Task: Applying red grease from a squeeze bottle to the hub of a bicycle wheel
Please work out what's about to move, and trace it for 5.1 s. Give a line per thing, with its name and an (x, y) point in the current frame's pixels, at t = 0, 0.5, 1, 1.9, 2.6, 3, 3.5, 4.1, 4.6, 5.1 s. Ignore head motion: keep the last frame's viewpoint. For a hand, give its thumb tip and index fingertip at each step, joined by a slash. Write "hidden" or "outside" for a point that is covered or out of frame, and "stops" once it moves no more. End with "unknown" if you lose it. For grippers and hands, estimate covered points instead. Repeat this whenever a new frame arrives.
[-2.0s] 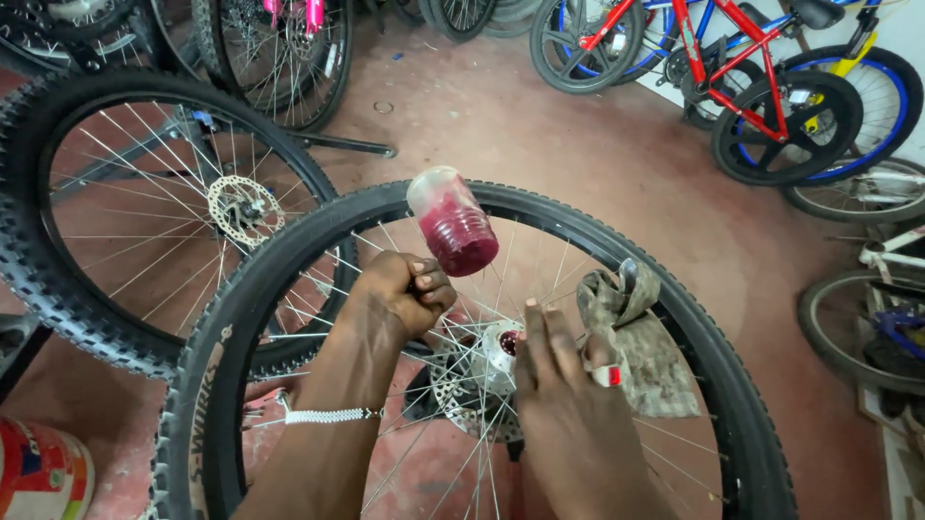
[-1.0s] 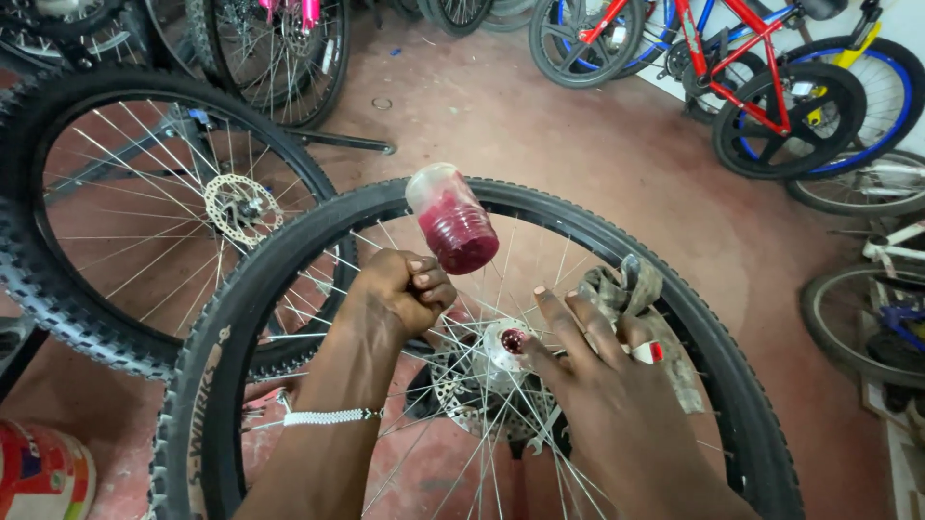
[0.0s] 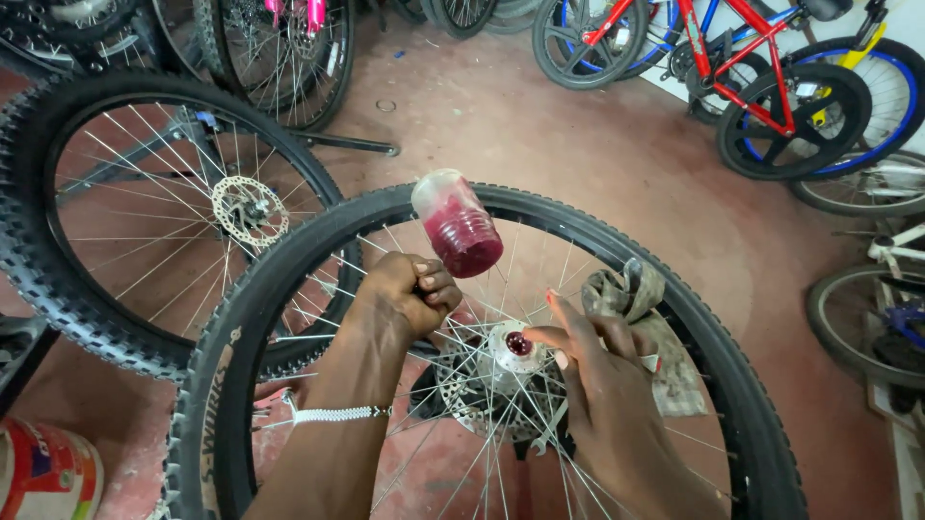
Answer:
left hand: (430, 272)/(412, 262) (431, 268)/(415, 257) (430, 267)/(415, 258) (434, 269)/(413, 261) (434, 260)/(425, 259) (445, 264)/(448, 257) (430, 256)/(457, 254) (449, 255)/(442, 269) (431, 257)/(410, 258) (429, 272)/(412, 260)
right hand: (564, 367)/(548, 298) (568, 378)/(580, 311) (576, 394)/(576, 304) (586, 299)/(571, 243) (490, 266)/(464, 254) (498, 263)/(480, 252) (443, 307)/(422, 299) (466, 262)/(455, 282) (554, 289)/(551, 304) (575, 303)/(554, 303)

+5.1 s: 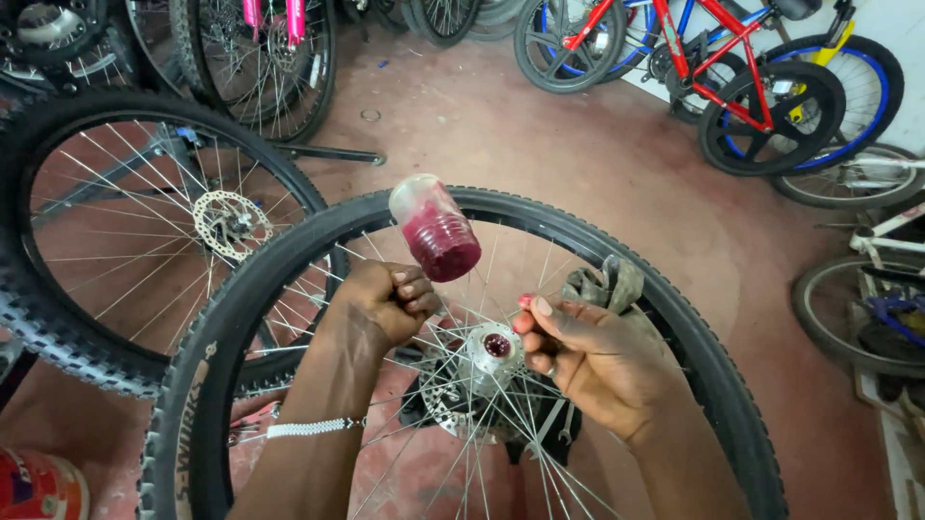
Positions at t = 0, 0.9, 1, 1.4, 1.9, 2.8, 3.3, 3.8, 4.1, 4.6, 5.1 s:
right hand: (546, 307)/(526, 308) (521, 357)/(498, 349) (531, 363)/(495, 350) (544, 370)/(498, 364) (521, 391)/(510, 365) (527, 388)/(537, 331) (514, 418)/(499, 332) (541, 435)/(505, 344) (562, 426)/(506, 335) (524, 383)/(518, 314) (521, 388)/(543, 318)

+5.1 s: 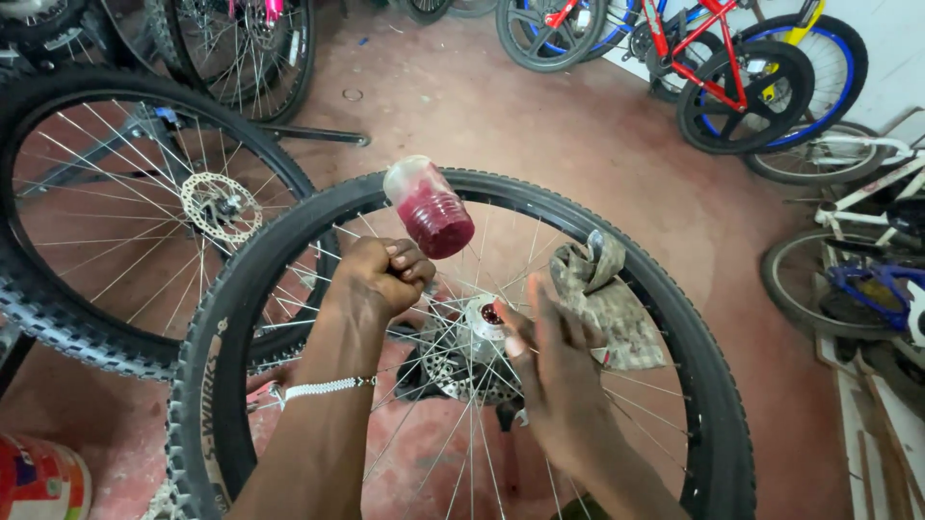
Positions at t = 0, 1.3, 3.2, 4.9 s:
bicycle wheel with Fast Trak tire: (465, 354) (458, 359) (456, 368) (410, 352)
plastic bottle of red grease: (429, 208) (429, 208) (709, 298) hidden
dirty grey rag: (606, 299) (595, 277) (662, 302) hidden
left hand: (401, 252)/(383, 245) (400, 251)/(383, 254) (343, 275)/(342, 284) (171, 225)/(201, 269)
right hand: (517, 347)/(536, 282) (622, 260)/(627, 293) (740, 273)/(723, 269) unknown

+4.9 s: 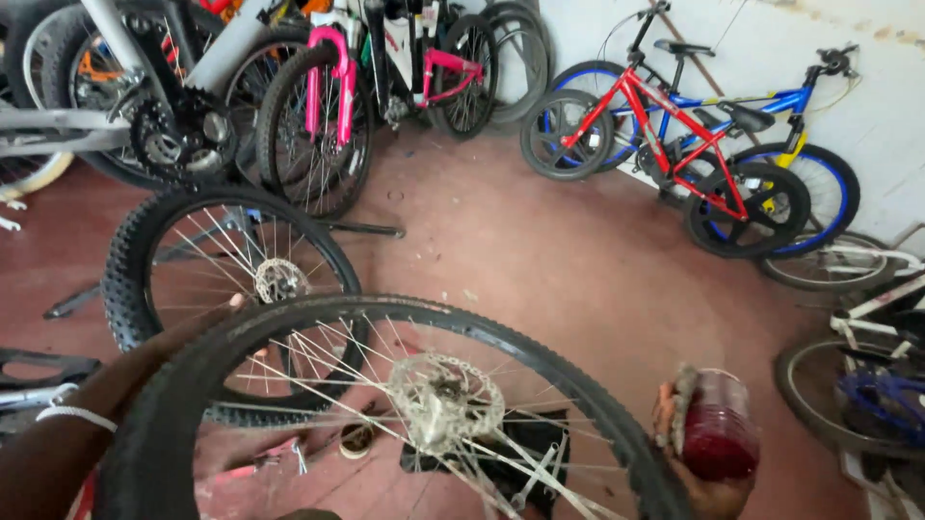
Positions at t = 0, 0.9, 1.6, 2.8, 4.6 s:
bicycle wheel with Fast Trak tire: (419, 426) (429, 487) (436, 469) (445, 429) (441, 419)
plastic bottle of red grease: hidden (549, 374) (562, 373) (486, 313) (486, 313)
dirty grey rag: hidden (504, 356) (524, 377) (574, 281) (458, 395)
left hand: (240, 304)/(255, 340) (259, 346)/(259, 325) (411, 374)/(383, 392) (386, 319)/(392, 319) (398, 326)/(402, 320)

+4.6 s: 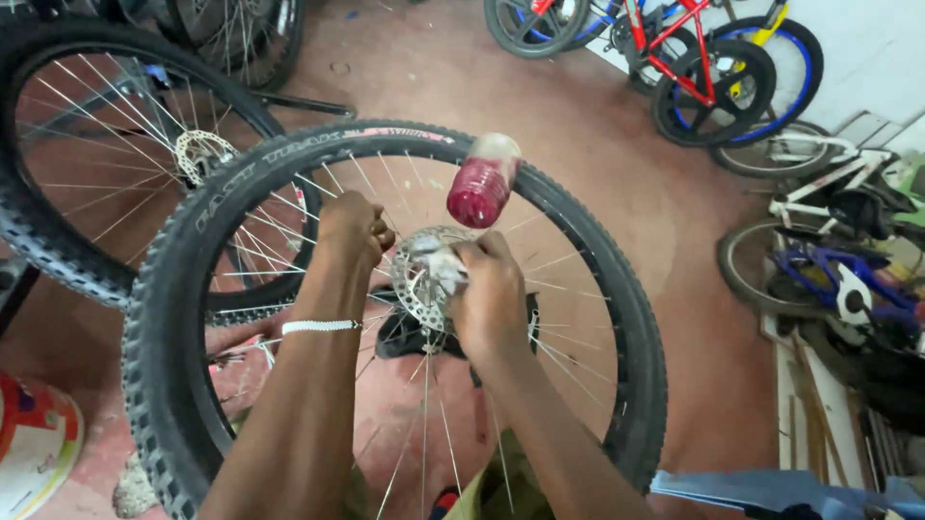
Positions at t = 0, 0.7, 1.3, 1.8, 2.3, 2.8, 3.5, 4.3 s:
dirty grey rag: (441, 267) (522, 291) (554, 272) stops
right hand: (462, 289)/(450, 256) (536, 331)/(535, 276) (554, 199)/(522, 201) (515, 209)/(473, 202) (508, 229)/(491, 228) (477, 306)/(443, 291) (477, 316)/(444, 298) (496, 320)/(454, 295)

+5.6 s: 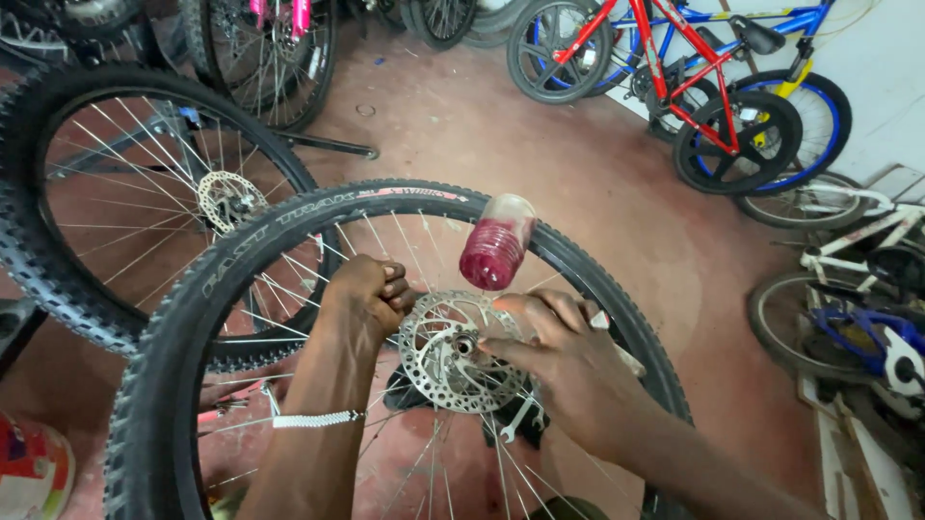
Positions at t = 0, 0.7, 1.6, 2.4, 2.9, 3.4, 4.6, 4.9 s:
left hand: (383, 272)/(381, 263) (389, 275)/(384, 265) (389, 257)/(383, 269) (385, 273)/(381, 265) (386, 275)/(384, 267) (386, 277)/(387, 266) (390, 274)/(386, 265) (383, 249)/(384, 273)
right hand: (544, 377)/(484, 347) (523, 353)/(493, 327) (528, 288)/(521, 264) (502, 366)/(468, 335) (485, 401)/(462, 349) (474, 373)/(454, 355) (516, 346)/(485, 347) (535, 278)/(519, 288)

